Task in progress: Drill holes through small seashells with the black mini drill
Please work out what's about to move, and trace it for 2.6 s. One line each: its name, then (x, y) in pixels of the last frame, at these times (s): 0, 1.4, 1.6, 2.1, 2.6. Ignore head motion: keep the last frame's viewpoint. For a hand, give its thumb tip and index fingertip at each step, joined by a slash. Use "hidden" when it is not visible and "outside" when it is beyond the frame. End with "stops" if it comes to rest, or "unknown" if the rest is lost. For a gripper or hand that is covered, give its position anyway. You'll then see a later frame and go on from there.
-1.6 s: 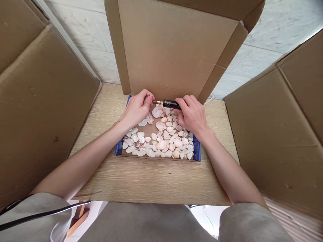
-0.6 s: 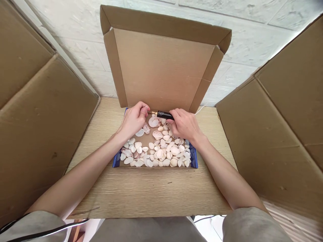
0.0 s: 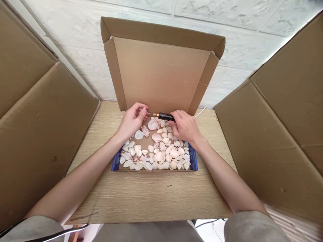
black mini drill: (167, 117) (172, 115) stops
small pale seashell: (146, 112) (147, 110) (146, 109) (145, 111) (153, 128)
left hand: (146, 109)/(148, 110) (147, 109)/(148, 109) (147, 109)/(149, 107) (147, 112)/(150, 111) (154, 130)/(156, 130)
right hand: (170, 121)/(170, 118) (171, 118)/(173, 115) (171, 117)/(176, 117) stops

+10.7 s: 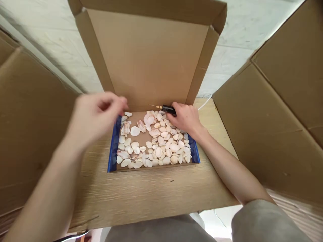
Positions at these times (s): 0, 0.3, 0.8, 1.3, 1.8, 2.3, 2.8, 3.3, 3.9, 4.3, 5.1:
black mini drill: (170, 110) (169, 112) (169, 111) (169, 113) (166, 118) (171, 112) (210, 62) (217, 67) (209, 58) (205, 63) (203, 63)
round white seashell: (135, 131) (135, 131) (133, 131) (132, 127) (130, 124) (129, 94) outside (132, 30) (135, 43) (136, 35) (140, 24)
left hand: (127, 105)/(126, 115) (136, 124)/(134, 129) (137, 132)/(136, 129) (137, 126)/(133, 126) (134, 121)/(135, 120) (138, 87)/(134, 89) (120, 5)/outside (149, 41)/(158, 37) (144, 19)/(158, 56) (154, 19)/(166, 32) (152, 27)/(163, 27)
right hand: (169, 112)/(174, 112) (168, 114)/(174, 115) (169, 114)/(174, 114) (168, 116)/(173, 114) (165, 122)/(169, 118) (165, 116)/(170, 113) (196, 71)/(201, 76) (205, 74)/(202, 79) (197, 64)/(194, 69) (195, 69)/(191, 71) (192, 70)/(188, 65)

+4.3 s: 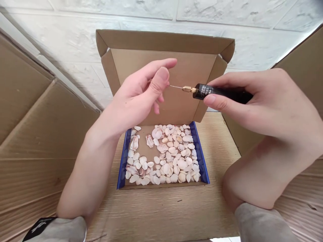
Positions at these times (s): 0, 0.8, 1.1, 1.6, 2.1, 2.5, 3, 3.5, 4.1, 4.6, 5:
black mini drill: (218, 94) (215, 94) (213, 95) (216, 94) (221, 93) (219, 91) (220, 85) (221, 85) (215, 93) (206, 93) (203, 91)
round white seashell: (157, 82) (163, 79) (163, 76) (165, 83) (166, 79) (162, 75) (162, 75) (158, 72) (157, 76) (155, 76) (152, 75)
left hand: (173, 67)/(181, 67) (172, 75)/(178, 66) (175, 75)/(175, 89) (176, 79)/(182, 74) (179, 85)/(182, 73) (177, 77)/(179, 68) (175, 79)/(177, 70) (170, 81)/(178, 66) (168, 86)/(171, 69) (163, 81)/(168, 73) (162, 81)/(164, 74)
right hand: (208, 99)/(203, 99) (205, 100)/(200, 94) (200, 111)/(200, 89) (212, 104)/(203, 97) (214, 103)/(212, 89) (212, 96)/(206, 89) (214, 94)/(212, 83) (208, 94)/(208, 81) (201, 100)/(197, 93) (193, 109)/(192, 83) (196, 97)/(193, 92)

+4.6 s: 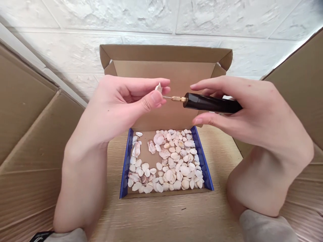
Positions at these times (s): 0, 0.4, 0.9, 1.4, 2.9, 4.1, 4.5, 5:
black mini drill: (208, 104) (204, 101) (194, 99) (194, 102) (198, 101) (199, 98) (203, 95) (203, 98)
round white seashell: (159, 90) (155, 89) (157, 93) (158, 93) (152, 87) stops
left hand: (167, 94)/(171, 85) (165, 93)/(167, 85) (166, 102)/(170, 86) (170, 104)/(172, 87) (161, 92)/(160, 81) (160, 90)/(160, 78) (163, 93)/(162, 79) (165, 91)/(164, 78)
right hand: (195, 118)/(194, 93) (198, 107)/(194, 101) (189, 107)/(182, 89) (186, 110)/(184, 102) (193, 107)/(189, 102) (198, 106)/(195, 99) (201, 102)/(195, 95) (202, 100)/(194, 96)

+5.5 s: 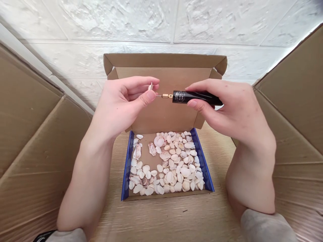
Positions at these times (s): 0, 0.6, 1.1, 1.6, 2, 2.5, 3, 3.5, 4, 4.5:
black mini drill: (194, 98) (196, 100) (199, 99) (200, 96) (193, 102) (194, 103) (195, 99) (196, 97) (198, 96) (203, 95)
round white seashell: (150, 89) (152, 88) (151, 88) (150, 87) (159, 96) (160, 96) (159, 92) (158, 91) (158, 88) (155, 84)
left hand: (161, 93)/(162, 82) (161, 93)/(163, 81) (160, 92)/(162, 80) (161, 91)/(162, 81) (172, 102)/(171, 90) (171, 103)/(170, 91) (169, 99)/(169, 87) (169, 103)/(171, 86) (169, 95)/(170, 81) (165, 88)/(167, 79)
right hand: (194, 102)/(185, 96) (195, 109)/(187, 98) (197, 106)/(189, 98) (197, 106)/(190, 94) (191, 110)/(183, 102) (192, 110)/(184, 103) (192, 107)/(186, 87) (193, 107)/(187, 89) (195, 108)/(187, 87) (202, 104)/(192, 90)

